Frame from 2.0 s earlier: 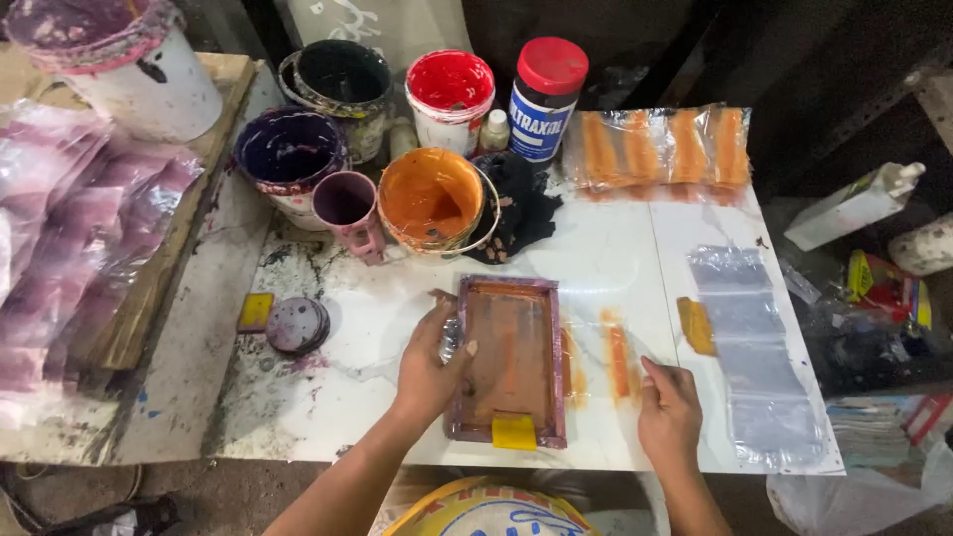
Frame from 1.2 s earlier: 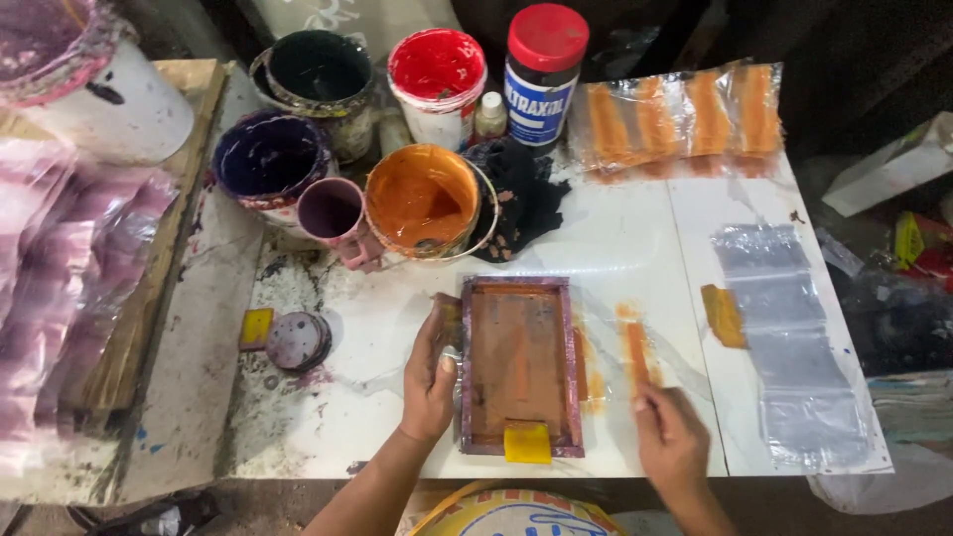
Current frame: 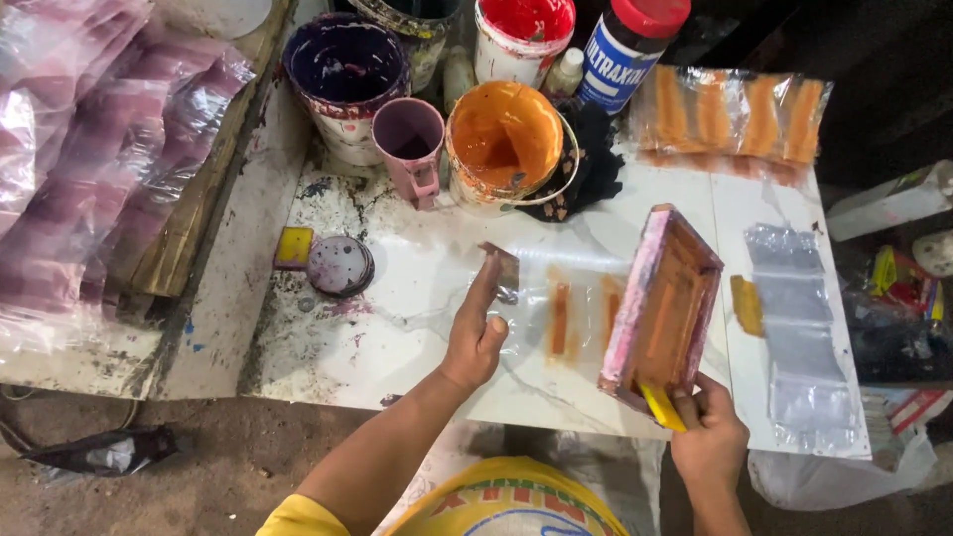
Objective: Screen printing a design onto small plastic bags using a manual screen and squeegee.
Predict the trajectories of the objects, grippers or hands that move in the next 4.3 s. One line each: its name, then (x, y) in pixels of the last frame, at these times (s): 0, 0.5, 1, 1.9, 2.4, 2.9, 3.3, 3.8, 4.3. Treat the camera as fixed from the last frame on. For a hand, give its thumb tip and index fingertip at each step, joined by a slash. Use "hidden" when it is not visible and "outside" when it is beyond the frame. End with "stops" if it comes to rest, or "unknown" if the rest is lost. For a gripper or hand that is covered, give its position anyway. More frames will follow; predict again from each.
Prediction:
small purple-edged printing screen: (664, 313) (555, 329) (513, 329) (488, 336) (483, 329) (497, 321) (565, 325) (582, 325) (582, 321)
yellow squeegee with orange ink: (661, 405) (560, 411) (523, 407) (484, 424) (481, 416) (501, 402) (575, 401) (597, 398) (593, 394)
clear plastic bag strip with orange prints: (573, 310) (639, 326) (605, 319) (585, 325) (629, 327) (650, 325) stops
left hand: (498, 319)/(492, 259) (517, 352)/(496, 321) (463, 341)/(448, 315) (435, 346)/(424, 322) (431, 341)/(420, 319) (446, 338)/(434, 317) (519, 334)/(504, 307) (527, 341)/(528, 307) (532, 339)/(532, 311)
right hand: (683, 388)/(686, 377) (597, 390)/(610, 367) (701, 342)/(703, 324) (694, 319)/(690, 312) (745, 319)/(744, 307) (765, 331)/(767, 320) (632, 384)/(621, 360) (644, 384)/(639, 357) (637, 390)/(639, 358)

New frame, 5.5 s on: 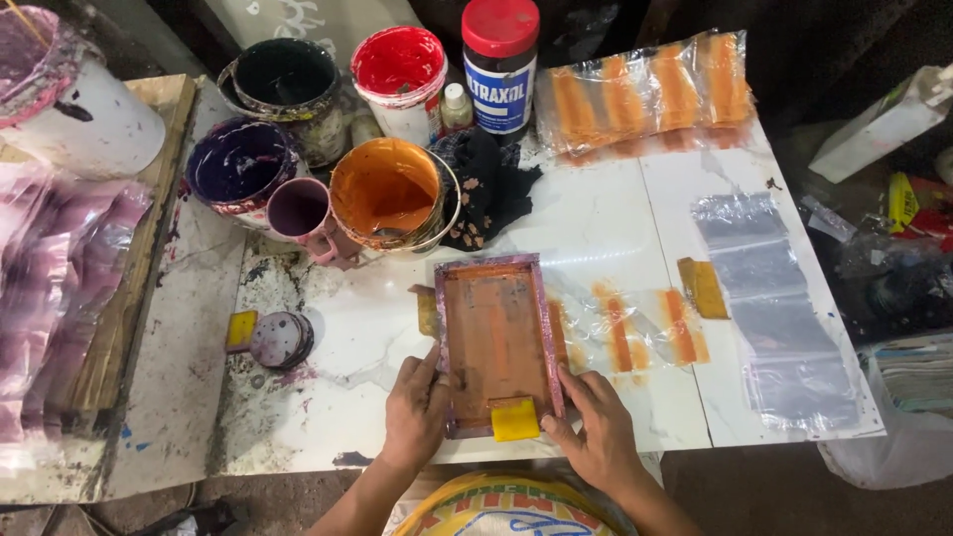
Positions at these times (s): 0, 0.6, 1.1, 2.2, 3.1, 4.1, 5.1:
yellow squeegee with orange ink: (514, 418) (514, 418) (514, 418) (507, 419) (498, 317) (464, 281) (503, 299)
left hand: (439, 379)/(439, 346) (441, 376)/(438, 343) (441, 377)/(437, 344) (447, 395)/(432, 353) (475, 445)/(440, 366) (471, 438)/(434, 332) (471, 440)/(438, 335)
right hand: (548, 416)/(560, 366) (547, 414)/(562, 365) (547, 415)/(562, 367) (503, 446)/(504, 416) (499, 324)/(507, 323) (463, 288)/(470, 289) (500, 314)/(507, 307)

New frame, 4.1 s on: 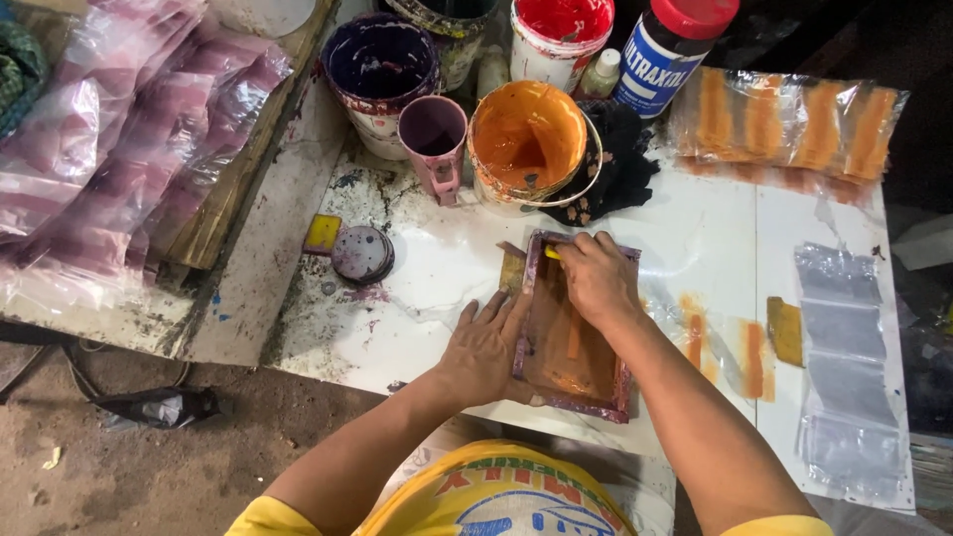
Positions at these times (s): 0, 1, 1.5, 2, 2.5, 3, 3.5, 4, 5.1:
yellow squeegee with orange ink: (557, 252) (595, 281) (593, 274) (590, 258) (570, 338) (554, 352) (584, 276) (584, 269) (572, 354)
left hand: (539, 404)/(527, 292) (540, 405)/(529, 296) (538, 405)/(529, 308) stops
right hand: (560, 257)/(565, 260) (594, 294)/(601, 289) (589, 286)/(598, 284) (593, 271)/(590, 260) (578, 347)/(573, 344) (549, 360)/(551, 356) (579, 288)/(591, 288) (588, 283)/(593, 278) (571, 374)/(578, 367)

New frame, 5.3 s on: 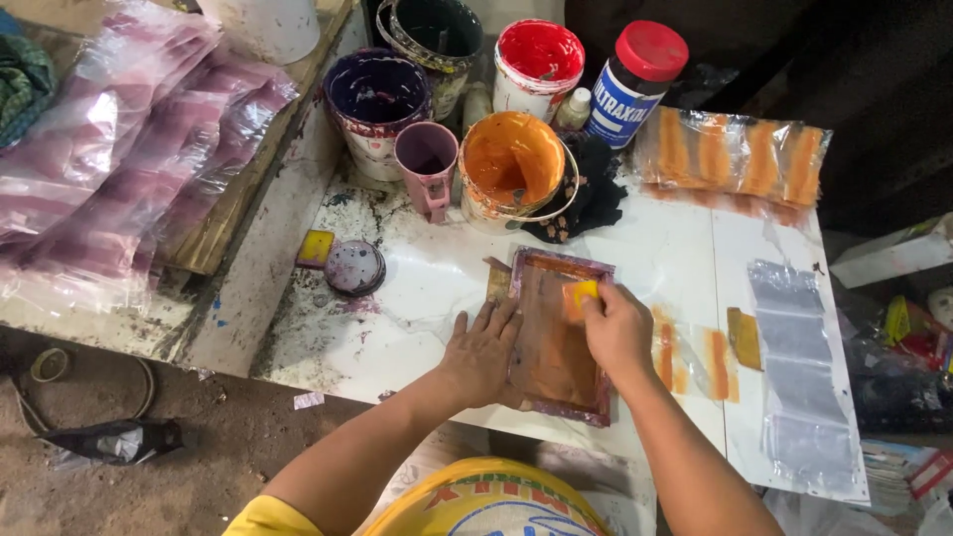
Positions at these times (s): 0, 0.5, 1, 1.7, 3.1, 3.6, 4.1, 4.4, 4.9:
yellow squeegee with orange ink: (581, 295) (563, 281) (559, 267) (560, 384) (579, 270) (563, 366) (570, 275) (553, 303) (570, 321)
right hand: (582, 303)/(588, 301) (564, 294)/(573, 298) (569, 274)/(568, 272) (571, 383)/(563, 388) (589, 280)/(589, 277) (571, 380)/(565, 372) (576, 286)/(577, 278) (560, 307)/(558, 308) (568, 333)/(569, 327)

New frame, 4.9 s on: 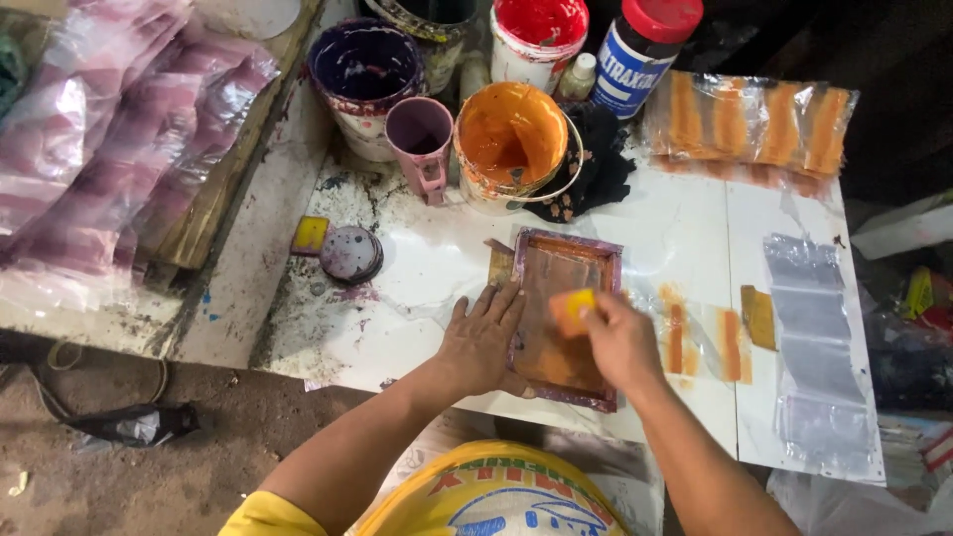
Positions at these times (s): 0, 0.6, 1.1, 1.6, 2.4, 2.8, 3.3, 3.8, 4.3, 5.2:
yellow squeegee with orange ink: (575, 305) (572, 266) (559, 276) (558, 337) (573, 270) (551, 242) (535, 359) (568, 256) (553, 379) (582, 266)
right hand: (572, 318)/(573, 312) (573, 279)/(584, 280) (571, 283)/(575, 286) (561, 349)/(563, 351) (575, 280)/(583, 279) (563, 245)/(561, 249) (548, 359)/(548, 367) (577, 264)/(576, 256) (583, 385)/(556, 374) (579, 277)/(590, 277)

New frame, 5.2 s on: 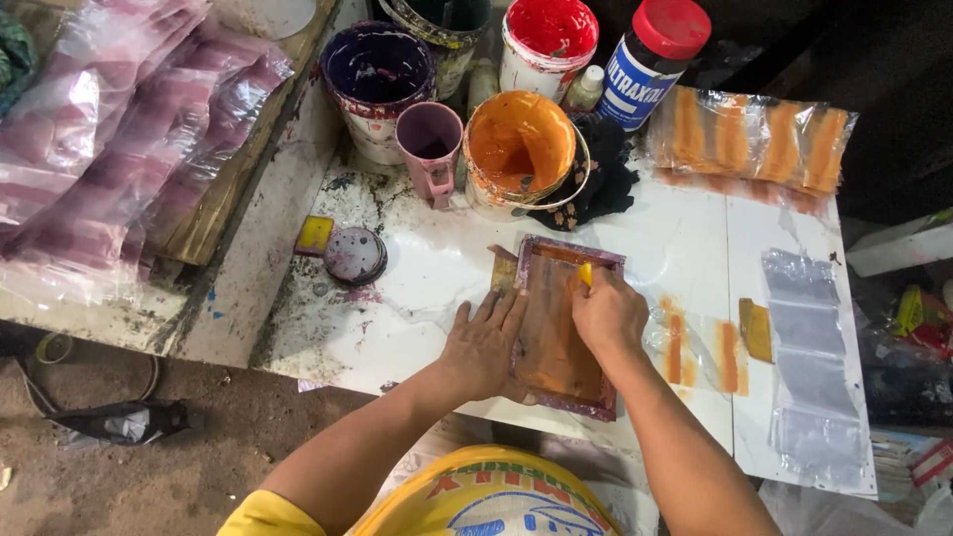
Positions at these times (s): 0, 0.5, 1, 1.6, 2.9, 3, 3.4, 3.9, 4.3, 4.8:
yellow squeegee with orange ink: (585, 274) (576, 262) (559, 367) (554, 383) (544, 299) (540, 339) (570, 349) (569, 289) (553, 383) (583, 265)
right hand: (582, 286)/(593, 285) (585, 268)/(582, 268) (575, 379)/(571, 383) (567, 393)/(558, 385) (553, 303)/(559, 311) (553, 346)/(557, 359) (581, 351)/(577, 360) (580, 295)/(578, 300) (565, 393)/(558, 381) (591, 273)/(593, 267)

